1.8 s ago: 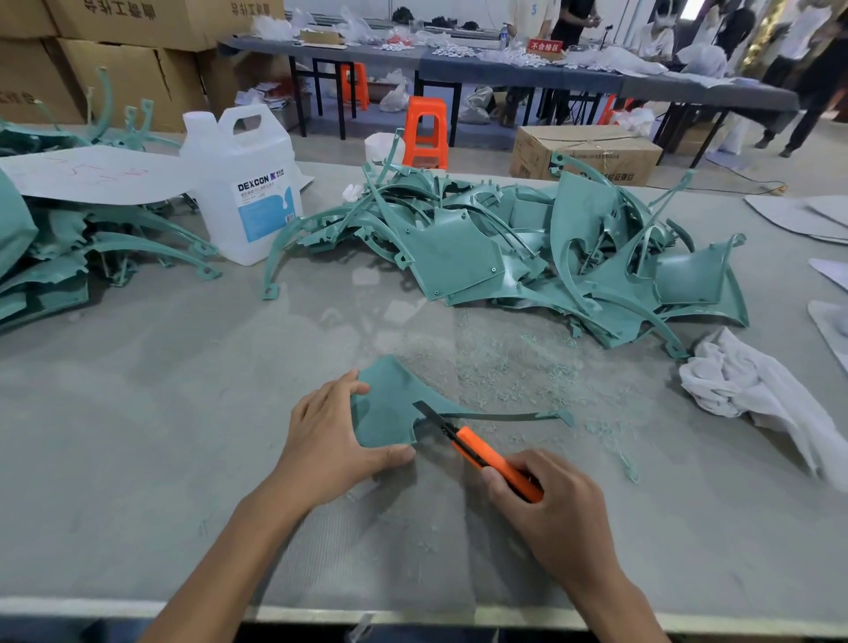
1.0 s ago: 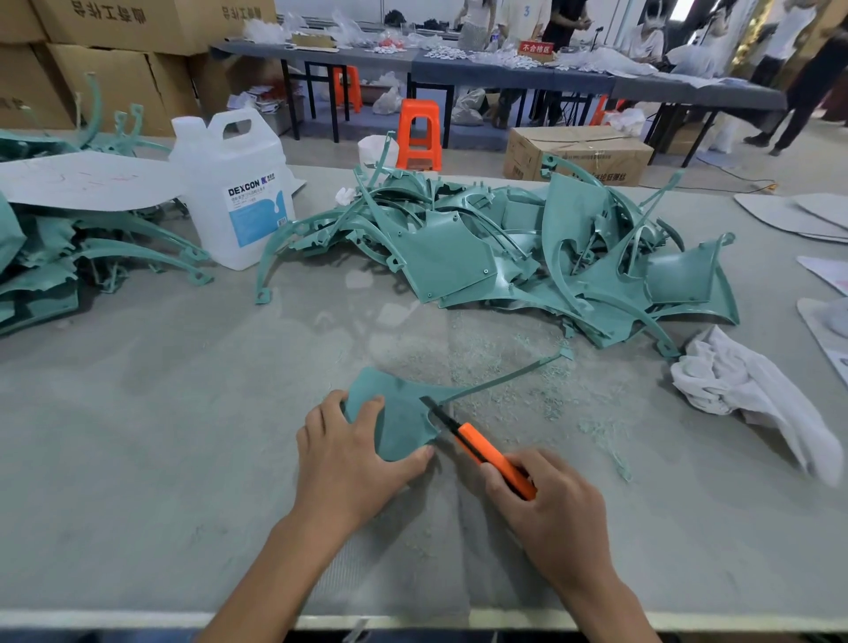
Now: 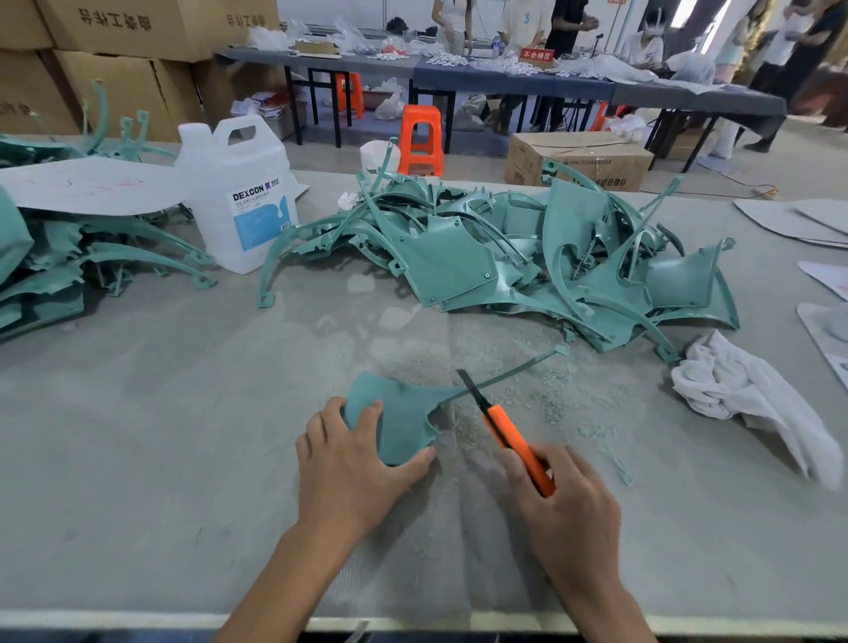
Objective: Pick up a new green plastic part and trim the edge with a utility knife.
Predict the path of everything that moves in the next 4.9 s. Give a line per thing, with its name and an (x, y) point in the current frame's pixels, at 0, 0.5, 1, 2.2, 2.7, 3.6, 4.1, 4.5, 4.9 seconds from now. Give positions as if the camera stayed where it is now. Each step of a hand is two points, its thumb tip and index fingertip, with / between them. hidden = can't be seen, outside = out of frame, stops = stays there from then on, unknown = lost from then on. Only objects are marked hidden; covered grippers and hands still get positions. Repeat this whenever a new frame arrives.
orange utility knife: (509, 434) (485, 446) (544, 401) (554, 384) (555, 404) (509, 424) (482, 424) (497, 418) (487, 426)
green plastic part: (400, 415) (409, 433) (410, 433) (413, 432) (337, 434) (276, 397) (272, 392) (268, 398) (269, 402)
left hand: (431, 449)/(376, 406) (450, 460)/(390, 396) (450, 464)/(392, 404) (450, 463)/(395, 404) (364, 463)/(327, 399) (399, 413)/(397, 410) stops
right hand: (510, 460)/(522, 465) (491, 468)/(504, 473) (537, 421)/(555, 421) (558, 411)/(570, 413) (559, 438)/(560, 440) (519, 450)/(525, 448) (488, 438)/(497, 449) (497, 433)/(509, 446) (491, 437)/(495, 424)

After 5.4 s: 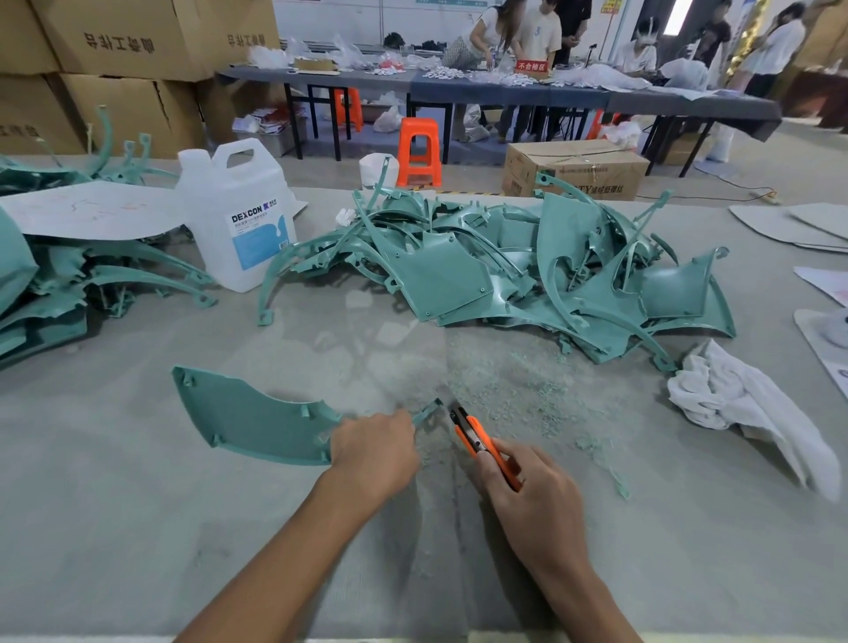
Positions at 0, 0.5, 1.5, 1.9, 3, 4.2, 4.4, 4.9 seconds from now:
orange utility knife: (480, 440) (481, 440) (509, 419) (526, 408) (465, 473) (460, 449) (462, 454) (539, 401)
green plastic part: (265, 424) (261, 423) (306, 438) (304, 404) (386, 427) stops
left hand: (401, 424)/(398, 425) (400, 423)/(398, 427) (307, 509)/(282, 424) (282, 412)/(256, 401) (360, 453)/(370, 401) stops
right hand: (483, 455)/(489, 444) (485, 454)/(489, 444) (516, 441)/(518, 428) (532, 439)/(532, 427) (472, 509)/(469, 483) (466, 476)/(457, 461) (469, 478)/(460, 463) (542, 421)/(538, 424)

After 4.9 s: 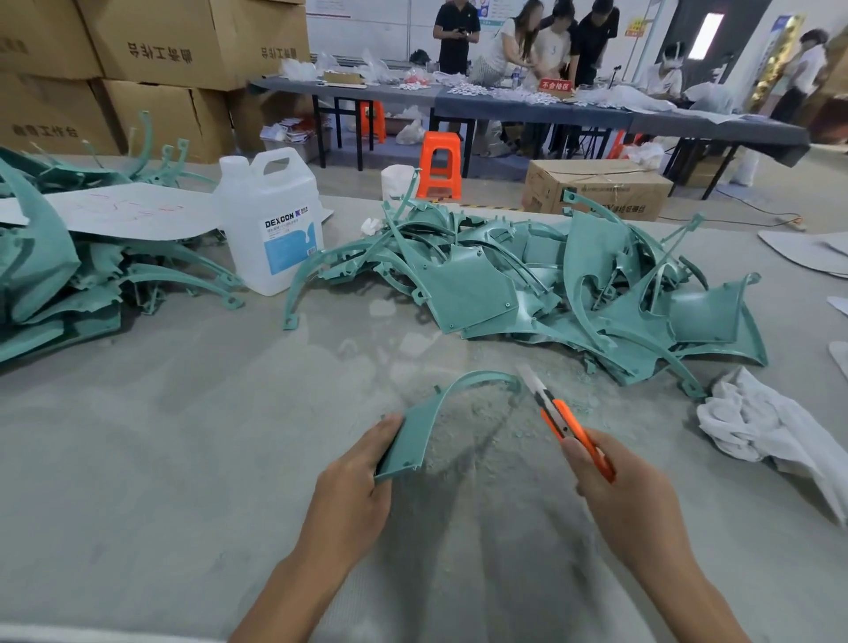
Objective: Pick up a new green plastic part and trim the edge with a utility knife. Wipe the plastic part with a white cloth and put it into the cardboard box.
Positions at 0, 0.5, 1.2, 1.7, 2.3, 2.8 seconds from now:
orange utility knife: (563, 420) (566, 408) (573, 402) (579, 448) hidden hidden
green plastic part: (412, 437) (410, 438) (411, 437) (410, 438) (411, 457) (422, 431)
white cloth: (768, 427) (768, 427) (768, 427) (754, 416) (531, 353) (533, 314)
left hand: (381, 467)/(395, 413) (382, 465)/(396, 413) (381, 464)/(395, 412) (384, 462)/(396, 411) (403, 479)/(407, 418) (424, 485)/(414, 508)
right hand: (572, 442)/(565, 444) (567, 415)/(584, 442) (577, 409)/(599, 447) (722, 426)/(774, 432) (529, 385)/(528, 326) (552, 354)/(550, 286)

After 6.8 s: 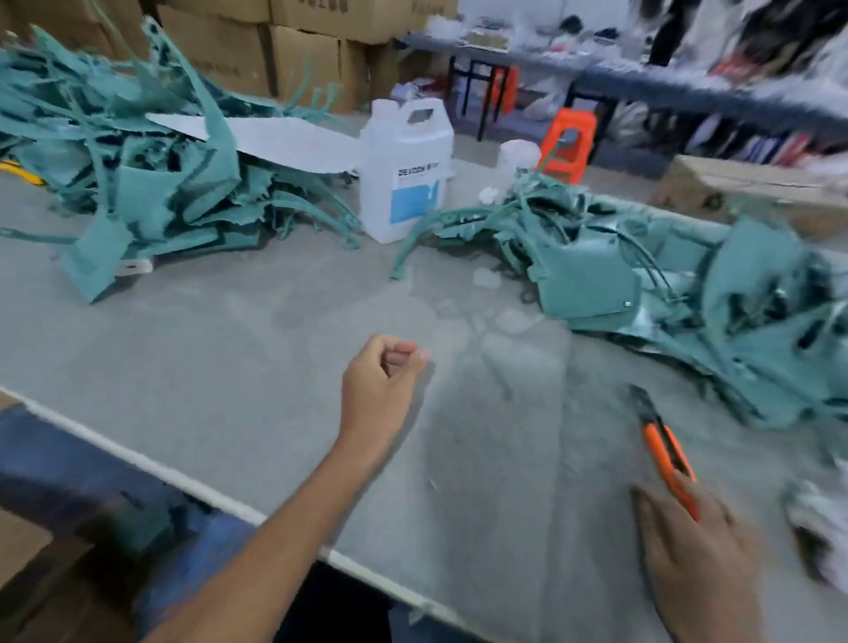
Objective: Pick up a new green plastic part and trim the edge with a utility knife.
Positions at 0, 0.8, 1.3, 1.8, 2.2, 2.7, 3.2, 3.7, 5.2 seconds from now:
orange utility knife: hidden (670, 454) (669, 458) (666, 455) (664, 453) (665, 455) (664, 454) (665, 450) (724, 462)
green plastic part: hidden (506, 198) (442, 292) (444, 382) (444, 382) (444, 382) (444, 382) (444, 382) (662, 432)
green plastic part: (586, 278) (586, 278) (586, 278) (586, 278) (560, 352) (618, 321) (637, 291) (616, 242) (616, 242)
green plastic part: hidden hidden (428, 253) (412, 273) stops

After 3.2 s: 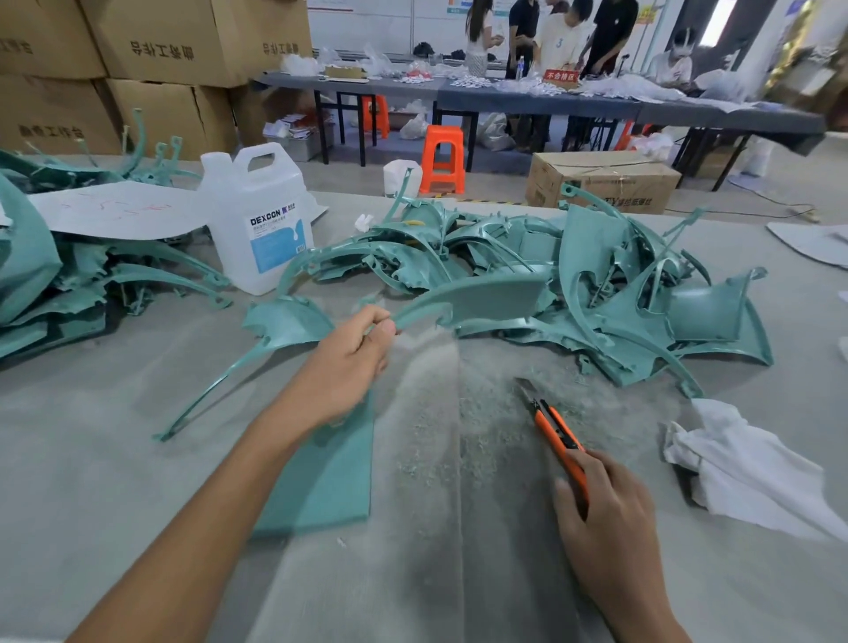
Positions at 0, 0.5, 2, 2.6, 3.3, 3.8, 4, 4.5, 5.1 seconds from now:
orange utility knife: (556, 435) (556, 432) (595, 432) (463, 482) (467, 477) (487, 408) (471, 390) (466, 370) (368, 474)
green plastic part: (325, 475) (325, 475) (418, 440) (397, 441) (376, 497) (352, 479) (349, 479) (347, 473) (339, 488)
green plastic part: (488, 297) (462, 253) stops
left hand: (391, 318)/(395, 340) (428, 256)/(390, 239) (422, 450)/(418, 436) (404, 471)/(376, 498) (373, 533)/(364, 539) (354, 531)/(361, 500) (354, 529)/(359, 495) (353, 526)/(356, 492) (350, 520)/(350, 495)
right hand: (561, 498)/(568, 463) (563, 493)/(571, 461) (594, 474)/(609, 447) (487, 547)/(490, 471) (494, 509)/(486, 462) (512, 424)/(499, 416) (491, 397)/(479, 400) (486, 382)/(480, 390) (394, 508)/(393, 460)

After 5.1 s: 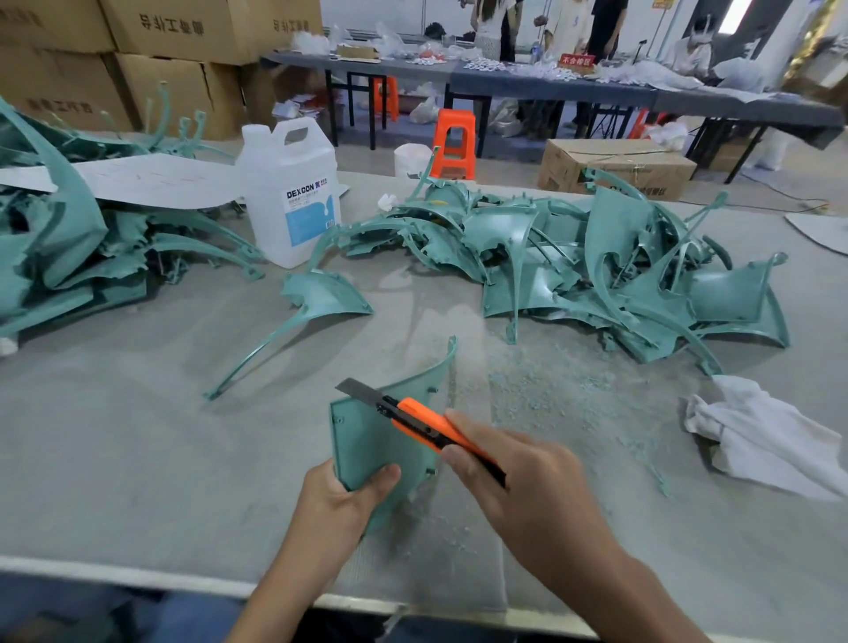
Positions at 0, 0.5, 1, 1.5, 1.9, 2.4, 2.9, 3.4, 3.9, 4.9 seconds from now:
orange utility knife: (421, 424) (493, 352) (470, 333) (438, 374) (494, 341) (455, 387) (506, 349) (508, 339) (534, 367) (516, 402)
green plastic part: (380, 444) (385, 434) (384, 429) (385, 433) (387, 431) (379, 431) (385, 435) (387, 430) (387, 435) (400, 465)
left hand: (396, 470)/(394, 450) (397, 479)/(397, 443) (403, 468)/(397, 446) (399, 468)/(398, 448) (398, 472)/(397, 444) (396, 468)/(390, 446) (399, 474)/(398, 442) (400, 473)/(397, 443) (405, 475)/(376, 431) (380, 422)/(385, 426)
right hand: (448, 453)/(443, 413) (510, 360)/(507, 369) (493, 333)/(486, 326) (456, 367)/(457, 370) (514, 348)/(501, 336) (486, 408)/(468, 376) (528, 354)/(515, 347) (527, 337)/(509, 333) (548, 380)/(541, 389) (534, 444)/(531, 418)

